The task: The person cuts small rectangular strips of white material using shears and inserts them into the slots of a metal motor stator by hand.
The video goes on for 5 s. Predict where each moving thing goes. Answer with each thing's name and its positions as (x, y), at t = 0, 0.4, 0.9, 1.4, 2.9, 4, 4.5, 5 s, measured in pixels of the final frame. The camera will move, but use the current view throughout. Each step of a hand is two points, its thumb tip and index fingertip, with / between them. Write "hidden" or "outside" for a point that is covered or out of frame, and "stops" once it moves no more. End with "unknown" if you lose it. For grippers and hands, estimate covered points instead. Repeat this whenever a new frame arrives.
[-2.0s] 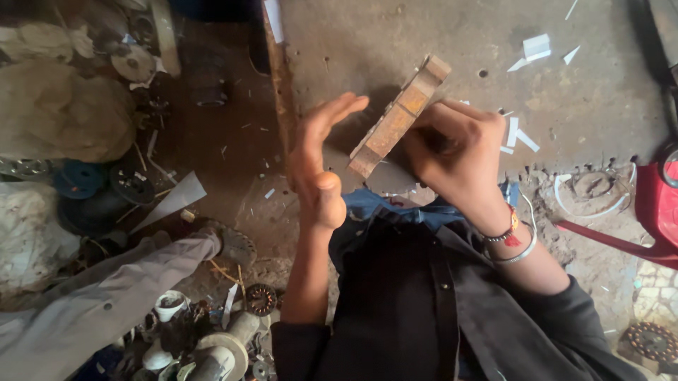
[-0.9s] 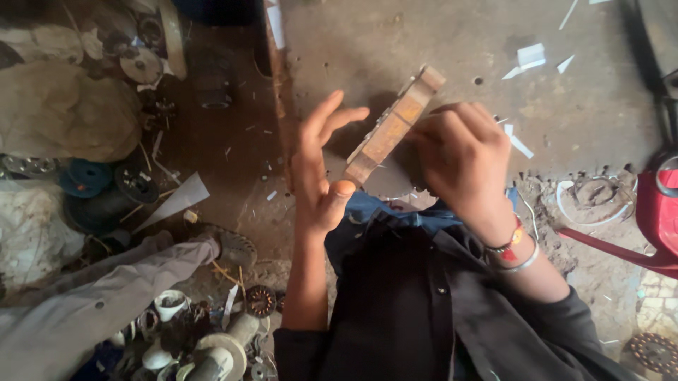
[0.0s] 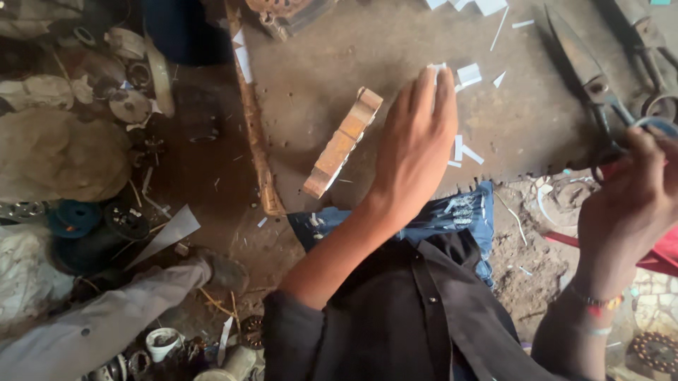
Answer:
large blue-handled shears: (599, 91) (587, 164) (510, 226) (488, 236) (490, 236) (491, 242) (622, 121) (604, 96)
small white insulation strip: (436, 71) (450, 91) (468, 118) (480, 151) (479, 150) (495, 164) (474, 156) (458, 200)
left hand: (435, 115)/(441, 74) (446, 100)/(446, 91) (453, 119)/(464, 107) (471, 156)/(477, 137) (467, 152)/(478, 138) (479, 165)/(484, 154) (454, 155)/(456, 154) (444, 223)/(447, 208)
right hand: (633, 168)/(628, 140) (547, 222)/(585, 202) (543, 291)/(475, 266) (496, 288)/(464, 269) (498, 286)/(468, 270) (486, 286)/(469, 269) (602, 187)/(637, 154) (463, 199)/(466, 200)

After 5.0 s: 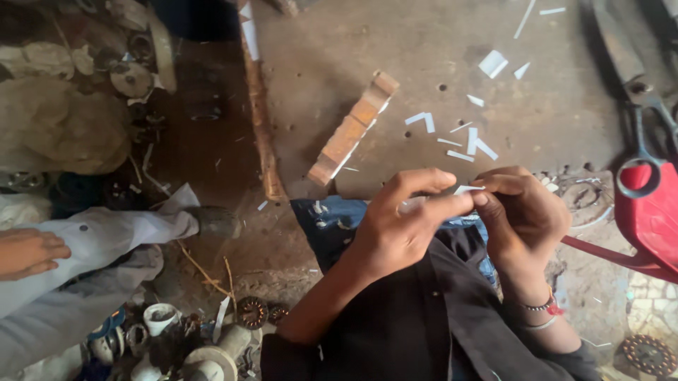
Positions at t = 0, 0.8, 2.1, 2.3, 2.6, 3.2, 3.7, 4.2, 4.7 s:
small white insulation strip: (468, 190) (393, 198) hidden hidden hidden hidden hidden hidden hidden
left hand: (453, 214)/(458, 198) (396, 221)/(384, 204) (347, 177)/(321, 116) (346, 175)/(320, 117) (347, 173)/(320, 117) (348, 171)/(328, 122) (354, 169)/(315, 118) (354, 171)/(316, 124) (456, 196)/(447, 183)
right hand: (473, 191)/(476, 191) (406, 207)/(410, 190) (378, 135)/(372, 120) (379, 137)/(375, 127) (379, 136)/(377, 126) (374, 141)/(382, 135) (368, 148)/(382, 145) (360, 151)/(378, 148) (660, 129)/(669, 119)

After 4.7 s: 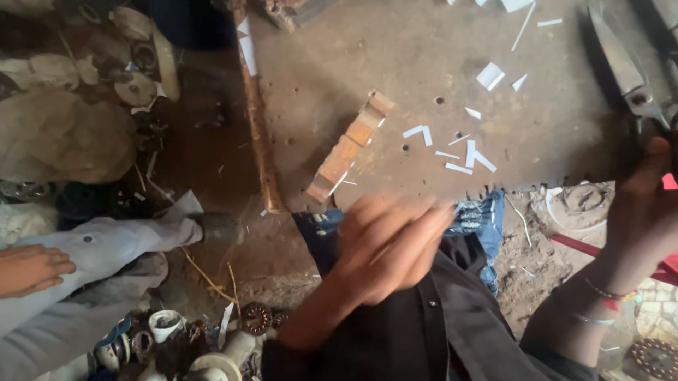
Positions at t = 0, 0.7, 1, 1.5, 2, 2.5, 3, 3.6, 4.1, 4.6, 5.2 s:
large blue-handled shears: (641, 102) (621, 160) (554, 217) (498, 240) (496, 233) (515, 234) (498, 229) (501, 232) (499, 229) (506, 232) (596, 185)
small white insulation strip: hidden (509, 8) (503, 112) (473, 134) (489, 153) (479, 133) (496, 146) (504, 146) (493, 140) (507, 149) (486, 137)
left hand: (451, 214)/(443, 203) (494, 44)/(511, 25) (505, 118)/(507, 109) (458, 135)/(469, 118) (478, 156)/(482, 139) (481, 128)/(473, 106) (482, 146)/(492, 133) (489, 151)/(496, 139) (485, 144)/(492, 127) (495, 151)/(503, 138) (480, 141)/(487, 124)
right hand: (655, 141)/(663, 132) (589, 229)/(622, 201) (551, 262)/(524, 247) (524, 295)/(477, 272) (501, 286)/(474, 270) (497, 285)/(485, 262) (502, 282)/(476, 262) (483, 280)/(474, 266) (499, 280)/(475, 258) (501, 282)/(480, 264) (543, 207)/(582, 184)

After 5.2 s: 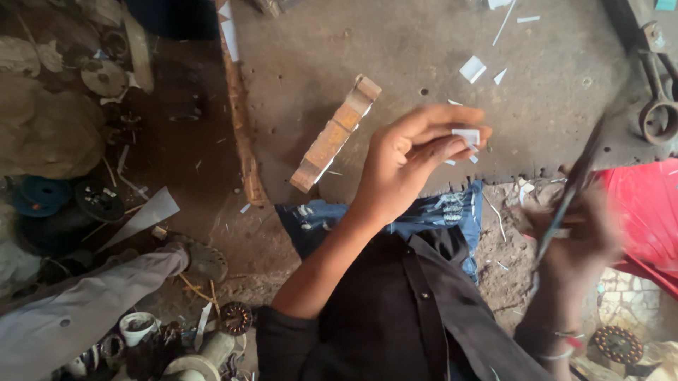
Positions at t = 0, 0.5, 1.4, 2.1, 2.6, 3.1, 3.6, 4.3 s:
rusty metal motor stator: (336, 133) (336, 133) (336, 133) (339, 138) (329, 151) (333, 159) (343, 156) (355, 154)
large blue-handled shears: (572, 185) (608, 103) (608, 103) (608, 103) hidden hidden hidden hidden
small white insulation strip: (466, 138) (465, 193) (409, 216) hidden hidden hidden hidden hidden
left hand: (460, 141)/(467, 124) (453, 208)/(458, 205) (415, 225)/(400, 213) (350, 153)/(334, 109) (287, 220)/(288, 117) (290, 247)/(280, 118) (323, 225)/(295, 114) (352, 214)/(317, 122)
right hand: (522, 207)/(559, 184) (477, 198)/(477, 194) (425, 240)/(419, 217) (366, 175)/(364, 170) (351, 178)/(345, 180) (357, 174)/(365, 172) (363, 166)/(376, 166) (369, 165)/(383, 161)

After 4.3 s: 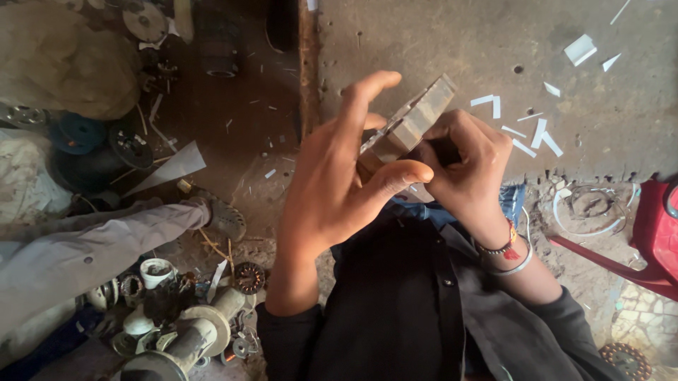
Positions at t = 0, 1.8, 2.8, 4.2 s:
rusty metal motor stator: (408, 124) (404, 91) stops
large blue-handled shears: hidden outside (546, 223) (545, 222)
left hand: (425, 175)/(386, 77) outside (552, 131)/(562, 115) (556, 133)/(568, 118)
right hand: (419, 138)/(434, 136) (624, 224)/(665, 201) (527, 279)/(495, 252) (522, 275)/(496, 252)

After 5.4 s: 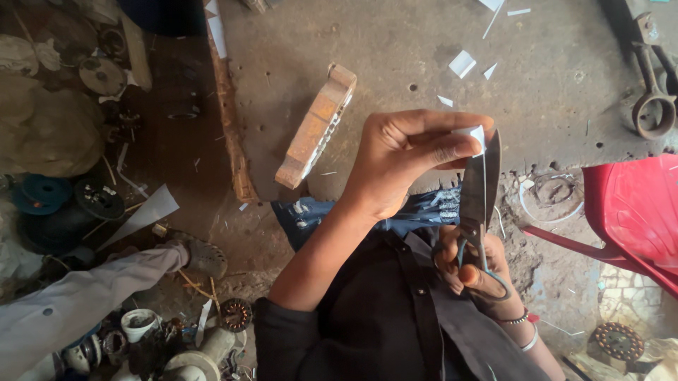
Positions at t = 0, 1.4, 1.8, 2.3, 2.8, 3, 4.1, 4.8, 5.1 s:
rusty metal motor stator: (316, 126) (316, 126) (316, 126) (316, 126) (316, 126) (316, 126) (333, 135) stops
large blue-handled shears: (472, 228) (608, 111) (585, 72) stops
small white insulation strip: (472, 139) (457, 153) (467, 208) (446, 214) (423, 214) (433, 203) hidden hidden hidden
left hand: (465, 145)/(471, 130) (440, 162)/(445, 162) (467, 225)/(461, 223) (434, 216)/(439, 207) (416, 246)/(404, 228) (295, 193)/(279, 152) (326, 176)/(310, 123) (321, 191)/(302, 121) (326, 191)/(305, 127)
right hand: (471, 275)/(451, 260) (591, 192)/(636, 134) (529, 210)/(539, 192) (462, 219)/(461, 215) (433, 226)/(439, 212) (435, 213)/(449, 195) (358, 159)/(357, 159) (363, 156)/(369, 155) (346, 170)/(350, 147)

